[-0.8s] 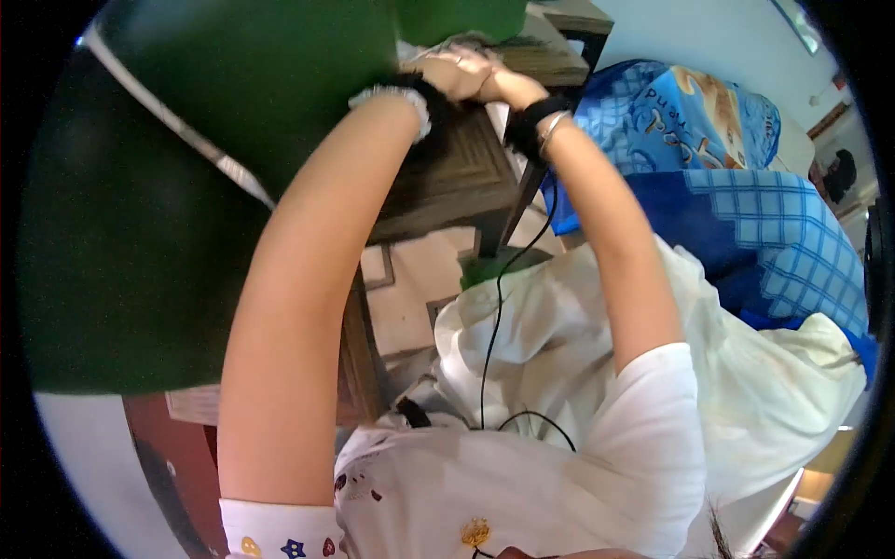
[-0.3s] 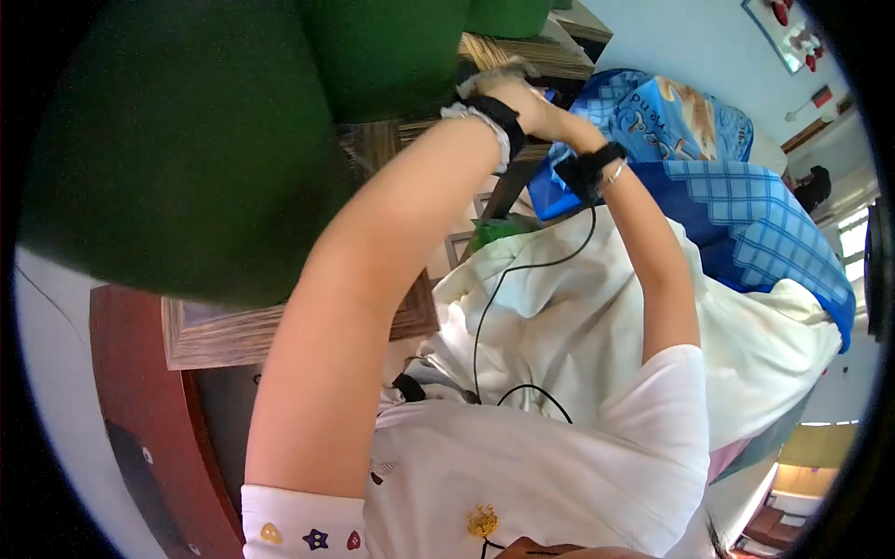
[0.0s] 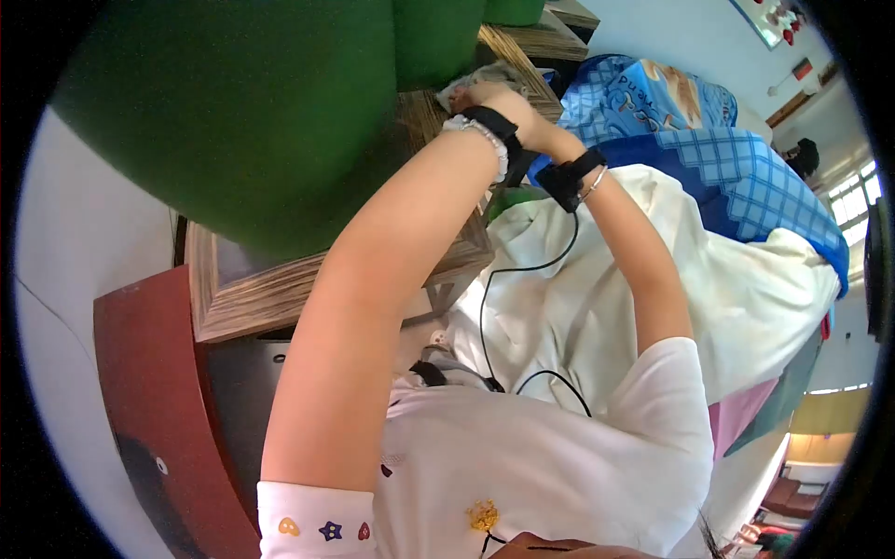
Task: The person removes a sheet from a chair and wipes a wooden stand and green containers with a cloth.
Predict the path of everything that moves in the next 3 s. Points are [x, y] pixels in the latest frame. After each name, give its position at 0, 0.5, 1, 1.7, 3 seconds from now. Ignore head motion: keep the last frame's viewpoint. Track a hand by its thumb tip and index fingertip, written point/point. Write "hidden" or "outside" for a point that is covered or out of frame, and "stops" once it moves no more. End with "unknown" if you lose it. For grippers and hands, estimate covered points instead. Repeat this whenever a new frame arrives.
gray-brown cleaning cloth: [480, 80] [457, 110] [453, 115] outside hidden
left hand: [501, 118]/[495, 108] [494, 129]/[471, 133] [495, 141]/[478, 139] [403, 138]/[417, 9] unknown
right hand: [483, 136]/[475, 96] [455, 168]/[451, 141] [446, 169]/[439, 139] outside unknown

